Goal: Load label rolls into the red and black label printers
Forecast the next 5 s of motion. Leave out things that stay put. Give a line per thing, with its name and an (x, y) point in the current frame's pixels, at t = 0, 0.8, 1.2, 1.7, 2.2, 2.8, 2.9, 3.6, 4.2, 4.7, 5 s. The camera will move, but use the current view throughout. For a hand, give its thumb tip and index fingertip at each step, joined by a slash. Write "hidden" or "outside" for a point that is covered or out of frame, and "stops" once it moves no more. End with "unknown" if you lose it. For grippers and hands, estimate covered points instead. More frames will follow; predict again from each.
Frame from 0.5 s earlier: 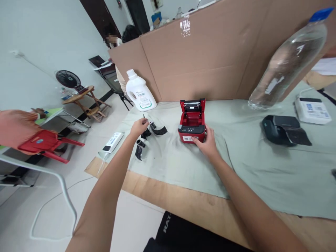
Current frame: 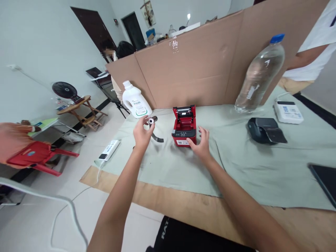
black label roll with white core: hidden (137, 132) (137, 132) (137, 132) (137, 132) (137, 132) (137, 132) (137, 132) (131, 133) (131, 140) (129, 147)
black label roll with white core: (151, 122) (185, 126) (183, 126) (182, 128) (181, 131) hidden hidden hidden hidden hidden hidden
left hand: (154, 124)/(149, 117) (192, 148)/(187, 134) (184, 144)/(186, 133) (181, 142)/(186, 137) (182, 142)/(187, 139) (182, 142)/(189, 139) (182, 141)/(185, 135) (166, 133)/(166, 126) (132, 135)/(130, 131) (134, 137)/(132, 133) (175, 127)/(180, 132)
right hand: (188, 138)/(196, 127) (188, 124)/(187, 122) (187, 124)/(187, 123) (186, 126)/(187, 124) (190, 109)/(190, 109) (193, 126)/(196, 118) (193, 127)/(197, 119) (199, 128)/(199, 124) (198, 128)/(197, 125) (197, 131)/(196, 127) (189, 146)/(192, 133)

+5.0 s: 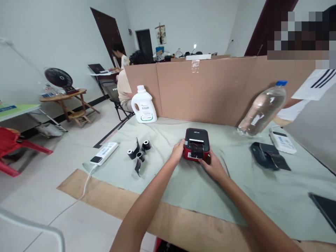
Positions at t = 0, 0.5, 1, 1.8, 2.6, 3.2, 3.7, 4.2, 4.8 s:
red label printer: (197, 144) (151, 121) (145, 126) stops
black label printer: (266, 155) (266, 155) (266, 155) (264, 155) (195, 149) stops
left hand: (187, 138)/(190, 144) (143, 118)/(144, 121) (138, 125)/(140, 126) (209, 175)/(210, 166) (206, 181)/(201, 187) (186, 148)/(189, 145) (184, 151)/(188, 145) (185, 148)/(188, 144) (186, 149)/(189, 141)

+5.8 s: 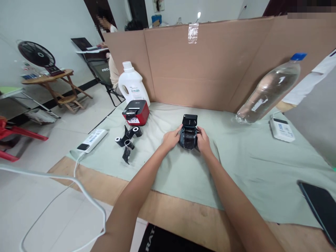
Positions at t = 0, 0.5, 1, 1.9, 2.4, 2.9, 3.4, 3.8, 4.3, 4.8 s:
black label roll with white core: (119, 141) (119, 141) (119, 141) (119, 141) (114, 142) (171, 122) (188, 128) (187, 130) (188, 131) hidden
black label roll with white end: (189, 132) (189, 130) (190, 124) (143, 131) stops
left hand: (178, 133)/(182, 124) (178, 135)/(182, 126) (178, 134)/(183, 126) (180, 135)/(183, 126) (179, 136)/(183, 126) (179, 131)/(180, 127) (181, 137)/(187, 135) (181, 137)/(187, 136) (181, 138)/(188, 138) (179, 144)/(186, 144)
right hand: (197, 134)/(196, 127) (192, 131)/(191, 128) (191, 128)/(193, 124) (142, 132)/(143, 129) (117, 143)/(115, 141) (174, 127)/(174, 118) (190, 128)/(186, 123) (191, 130)/(187, 125) (194, 126)/(192, 120) (193, 127)/(192, 124)

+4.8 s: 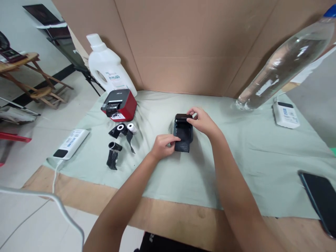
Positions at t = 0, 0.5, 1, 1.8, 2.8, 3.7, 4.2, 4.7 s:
red label printer: (120, 105) (120, 105) (120, 105) (120, 105) (120, 105) (120, 105) (119, 105) (124, 94)
black label printer: (183, 130) (183, 132) (183, 131) (182, 132) (226, 120) (264, 132) stops
left hand: (173, 143)/(180, 142) (173, 144)/(181, 143) (174, 143)/(181, 143) (178, 138)/(178, 119) (171, 134)/(173, 123) (97, 115)/(95, 108) (107, 107)/(110, 107) unknown
right hand: (188, 120)/(186, 117) (188, 125)/(185, 119) (187, 125)/(186, 117) (186, 125)/(186, 117) (220, 125)/(231, 108) (157, 114)/(157, 102) (122, 119)/(127, 102) (132, 112)/(138, 87)

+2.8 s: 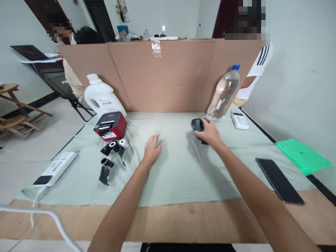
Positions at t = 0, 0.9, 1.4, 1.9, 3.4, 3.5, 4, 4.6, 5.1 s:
red label printer: (111, 126) (111, 126) (110, 125) (117, 115) (164, 138) stops
black label printer: (199, 127) (228, 134) stops
black label roll with white core: hidden hidden hidden hidden hidden hidden (165, 137) (166, 134) (120, 124)
left hand: (159, 144)/(160, 135) (94, 133)/(93, 127) (99, 128)/(102, 127) unknown
right hand: (195, 132)/(201, 119) (146, 128)/(145, 120) (113, 136)/(117, 121) (125, 128)/(130, 109) (168, 150)/(175, 134) stops

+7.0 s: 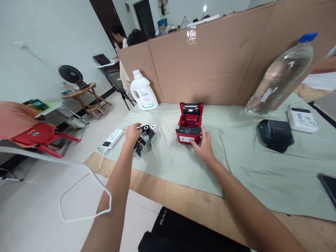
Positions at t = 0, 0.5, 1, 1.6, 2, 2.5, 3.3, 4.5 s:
thin black label roll: (141, 141) (141, 141) (146, 134) (191, 127) (188, 125) (189, 127) hidden hidden
left hand: (141, 130)/(143, 126) (143, 132)/(141, 132) (149, 133)/(149, 128) (185, 144)/(184, 134) (185, 132)/(188, 130) (185, 129)/(189, 128) (179, 124)/(179, 120) (180, 125)/(183, 124)
right hand: (191, 140)/(200, 126) (191, 140)/(200, 126) (192, 139)/(194, 129) (193, 128)/(194, 124) (192, 123)/(191, 121) (202, 107)/(202, 105) (200, 125)/(201, 118) (199, 126)/(200, 119)

